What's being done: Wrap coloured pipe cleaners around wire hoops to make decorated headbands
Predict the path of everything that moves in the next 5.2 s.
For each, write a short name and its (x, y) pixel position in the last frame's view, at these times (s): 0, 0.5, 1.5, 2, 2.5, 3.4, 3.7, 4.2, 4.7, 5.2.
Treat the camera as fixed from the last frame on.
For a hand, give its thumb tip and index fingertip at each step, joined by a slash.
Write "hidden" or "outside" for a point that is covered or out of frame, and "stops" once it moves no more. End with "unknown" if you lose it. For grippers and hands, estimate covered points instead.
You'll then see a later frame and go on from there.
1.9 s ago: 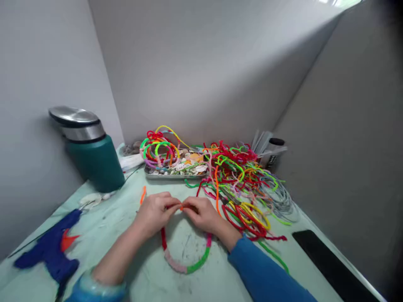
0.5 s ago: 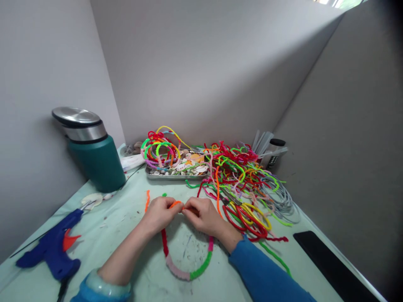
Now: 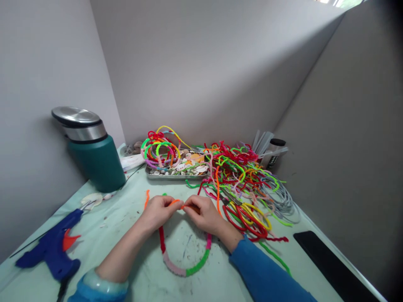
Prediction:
multicoloured wrapped headband hoop: (186, 273) (187, 275) (185, 275) (187, 275) (183, 267) (188, 280) (193, 284) (188, 279) stops
left hand: (184, 202)/(175, 213) (183, 201)/(175, 213) (183, 205)/(179, 211) (183, 209)/(179, 218) (175, 208)/(176, 210) (179, 205)/(178, 210) (181, 205)/(179, 210) (181, 203)/(181, 208) (184, 211)/(182, 219) (181, 208)/(179, 215)

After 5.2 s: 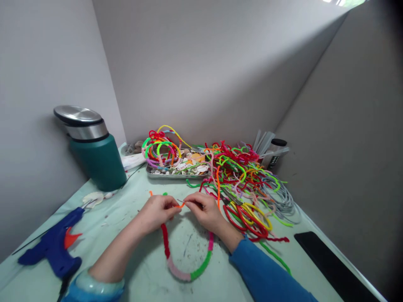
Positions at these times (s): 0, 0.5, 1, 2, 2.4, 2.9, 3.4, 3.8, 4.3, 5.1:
multicoloured wrapped headband hoop: (191, 277) (185, 272) (190, 285) (185, 279) (184, 278) (180, 264) (180, 268) (187, 283) (188, 285) (191, 275)
left hand: (182, 208)/(180, 214) (179, 210)/(181, 216) (178, 206)/(180, 210) (182, 210)/(179, 218) (178, 208)/(177, 213) (178, 205)/(179, 209) (180, 207)/(181, 211) (177, 205)/(178, 209) (182, 206)/(183, 208) (185, 204)/(187, 202)
right hand: (188, 203)/(184, 204) (185, 209)/(180, 211) (183, 215)/(179, 217) (185, 209)/(182, 209) (186, 206)/(183, 207) (188, 204)/(184, 206) (186, 208)/(182, 210) (183, 213)/(179, 215) (183, 214)/(182, 214) (187, 204)/(188, 205)

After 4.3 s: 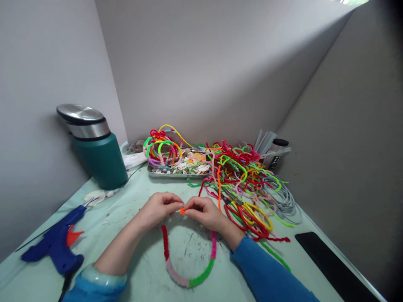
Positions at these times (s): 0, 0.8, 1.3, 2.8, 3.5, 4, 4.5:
multicoloured wrapped headband hoop: (190, 284) (192, 273) (190, 270) (191, 270) (187, 267) (188, 268) (195, 278)
orange pipe cleaner: (182, 211) (185, 201) (185, 202) (178, 204) (177, 205) (175, 201) (172, 201)
right hand: (185, 213)/(183, 213) (188, 203)/(189, 205) (188, 204)/(188, 202) (187, 203)/(184, 202) (188, 203)/(184, 203) (185, 206)/(182, 207) (184, 212)/(180, 214)

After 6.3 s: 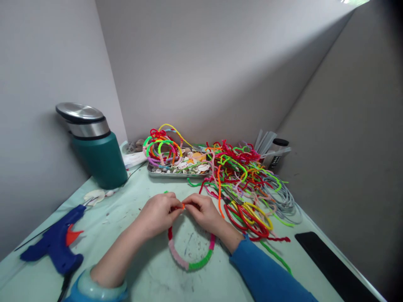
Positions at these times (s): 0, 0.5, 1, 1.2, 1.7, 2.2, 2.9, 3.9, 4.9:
multicoloured wrapped headband hoop: (189, 267) (193, 273) (198, 278) (196, 277) (194, 274) (196, 277) (191, 273) stops
left hand: (182, 209)/(182, 215) (180, 202)/(181, 205) (180, 202)/(178, 207) (180, 203)/(177, 209) stops

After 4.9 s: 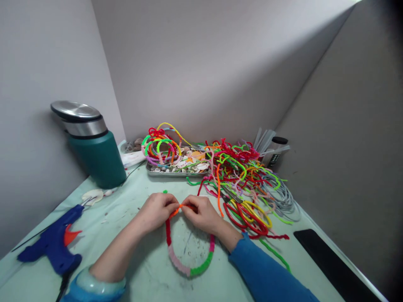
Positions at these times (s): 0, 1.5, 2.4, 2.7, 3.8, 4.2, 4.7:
orange pipe cleaner: (178, 210) (182, 202) (182, 206) (183, 205) (179, 203) (180, 204) (179, 207)

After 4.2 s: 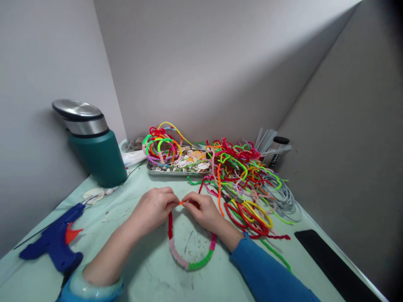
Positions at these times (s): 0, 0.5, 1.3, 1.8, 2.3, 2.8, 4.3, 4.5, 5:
multicoloured wrapped headband hoop: (189, 267) (195, 275) (196, 274) (193, 272) (192, 273) (193, 272) (180, 261) stops
left hand: (176, 203)/(180, 206) (177, 201)/(180, 204) (178, 204)/(178, 208) (178, 205)/(181, 208) (175, 207)/(177, 210) (180, 205)/(179, 213) (174, 199)/(174, 200) (175, 200)/(175, 204) (174, 199)/(173, 204)

